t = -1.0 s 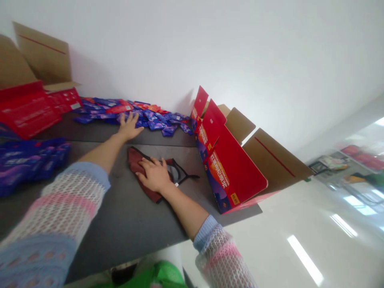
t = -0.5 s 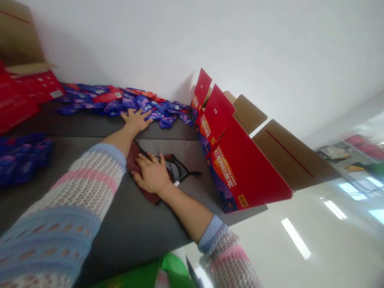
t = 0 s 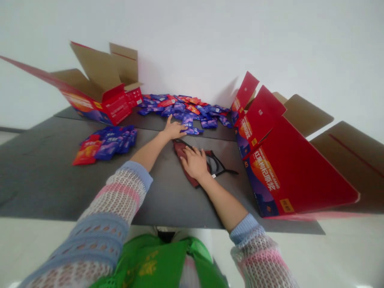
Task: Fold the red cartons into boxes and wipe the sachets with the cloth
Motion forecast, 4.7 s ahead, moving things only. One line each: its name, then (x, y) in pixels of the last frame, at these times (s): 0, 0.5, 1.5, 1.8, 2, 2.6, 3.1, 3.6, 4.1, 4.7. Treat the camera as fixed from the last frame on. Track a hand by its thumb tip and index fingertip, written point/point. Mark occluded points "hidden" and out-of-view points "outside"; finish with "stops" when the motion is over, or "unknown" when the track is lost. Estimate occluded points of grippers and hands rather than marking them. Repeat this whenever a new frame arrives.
brown cloth with black trim: (195, 162) (195, 162) (195, 162) (195, 162) (202, 164) (196, 161) (192, 164) (180, 170) (184, 169) (182, 172)
blue-purple sachet: (192, 131) (188, 135) (182, 140) (184, 138) (183, 139) (179, 158) (173, 161) (171, 162) (168, 162) hidden
blue-purple sachet: (187, 122) (174, 126) (175, 133) (175, 132) (172, 132) (170, 134) stops
left hand: (185, 134)/(186, 130) (178, 140)/(181, 129) (179, 147)/(177, 138) (184, 139)/(181, 134) (186, 141)/(185, 135) (176, 166)/(179, 151) (173, 161)/(176, 150) (173, 170)/(168, 146) stops
right hand: (181, 158)/(181, 151) (184, 156)/(186, 149) (190, 154)/(194, 148) (190, 155)/(194, 148) (190, 154)/(194, 148) (194, 148)/(192, 141) (180, 160)/(182, 150) (163, 178)/(164, 159) (176, 168)/(172, 156) (174, 177)/(165, 160)

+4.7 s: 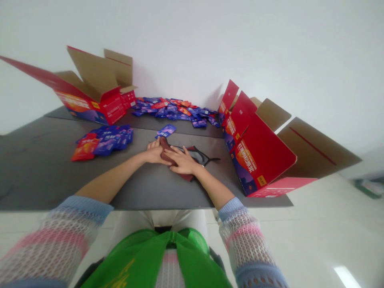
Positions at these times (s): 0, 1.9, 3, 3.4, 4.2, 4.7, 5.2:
brown cloth with black trim: (179, 159) (178, 160) (179, 159) (187, 156) (188, 156) (176, 160) (196, 153)
blue-purple sachet: hidden (181, 148) (181, 147) (169, 152) (169, 153) (180, 148) (172, 152)
right hand: (171, 168)/(162, 153) (172, 167)/(162, 155) (172, 163)/(162, 156) (180, 154)/(172, 147) (178, 152)/(176, 145) (165, 165)/(160, 153) (185, 149)/(185, 142)

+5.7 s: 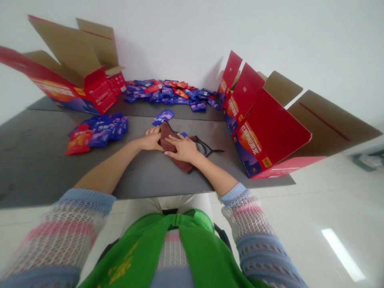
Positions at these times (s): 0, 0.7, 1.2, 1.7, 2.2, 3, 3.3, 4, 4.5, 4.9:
brown cloth with black trim: (178, 148) (189, 138) (178, 147) (181, 144) (188, 140) (193, 136) (179, 146) (185, 137) (178, 145) (189, 137)
blue-purple sachet: (183, 135) (169, 136) (171, 138) (173, 140) stops
left hand: (166, 151)/(167, 131) (170, 143)/(166, 132) (172, 152)/(175, 145) (182, 154)/(174, 149) (176, 151)/(169, 152) (178, 151)/(166, 148) (174, 149)/(166, 148) (177, 150)/(166, 150) (174, 150)/(167, 149) (177, 152)/(168, 151)
right hand: (165, 154)/(165, 139) (184, 128)/(185, 123) (169, 143)/(167, 137) (169, 144)/(169, 135) (180, 134)/(177, 127) (189, 131)/(186, 126) (174, 140)/(168, 133) (176, 136)/(177, 130) (170, 146)/(167, 139) (185, 133)/(181, 125)

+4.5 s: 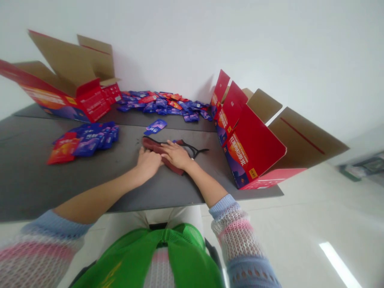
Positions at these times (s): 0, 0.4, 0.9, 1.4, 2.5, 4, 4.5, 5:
brown cloth with black trim: (168, 155) (180, 147) (167, 156) (184, 146) (171, 152) (185, 144) stops
blue-purple sachet: (164, 153) (165, 152) (165, 151) (165, 151) hidden hidden (71, 132) (94, 131)
right hand: (160, 156)/(157, 148) (175, 143)/(172, 135) (162, 159)/(154, 151) (177, 144)/(173, 136) (167, 151)/(158, 146) (182, 143)/(180, 137) stops

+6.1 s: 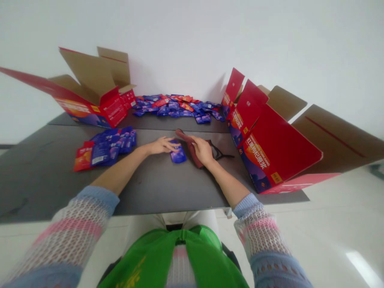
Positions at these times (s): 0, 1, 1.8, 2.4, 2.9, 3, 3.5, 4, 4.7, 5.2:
brown cloth with black trim: (196, 150) (181, 155) (183, 155) (178, 159) (189, 152) (190, 159) (195, 141) (185, 159) (189, 153) (191, 168)
blue-purple sachet: (177, 152) hidden (175, 161) (177, 150) (179, 156) (178, 149) stops
right hand: (193, 144)/(187, 138) (174, 159)/(171, 148) (176, 159)/(171, 152) (173, 164)/(167, 162) (189, 154)/(180, 152) (191, 157)/(181, 159) (201, 134)/(197, 129) (178, 158)/(174, 156) (188, 146)/(186, 138) (185, 152)/(186, 160)

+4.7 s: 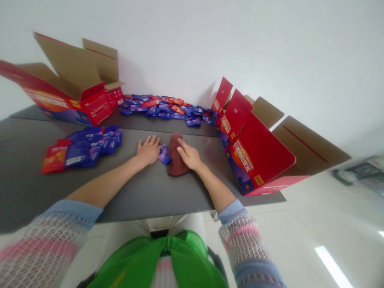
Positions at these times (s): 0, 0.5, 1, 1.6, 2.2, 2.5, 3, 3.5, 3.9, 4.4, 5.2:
brown cloth with black trim: (178, 155) (179, 170) (176, 158) (176, 164) (172, 164) (179, 171) (182, 147) (180, 151) (169, 154) (189, 152) (177, 154)
blue-purple sachet: (164, 154) (164, 153) (164, 153) (161, 158) (163, 151) (164, 148) (162, 156) (164, 144) (159, 150) (168, 154) (165, 152)
left hand: (160, 146)/(159, 139) (161, 145)/(159, 138) (161, 145)/(159, 138) (161, 151)/(161, 139) (158, 150)/(160, 141) (159, 149)/(160, 140) (159, 150)/(155, 136) (158, 150)/(153, 135) (162, 152)/(165, 151) stops
right hand: (177, 149)/(175, 140) (174, 154)/(175, 162) (176, 149)/(173, 141) (170, 155)/(161, 149) (167, 164)/(158, 160) (172, 164)/(165, 165) (193, 137)/(188, 131) (190, 141)/(189, 133) (171, 152)/(170, 141) (184, 149)/(181, 144) (174, 156)/(174, 148)

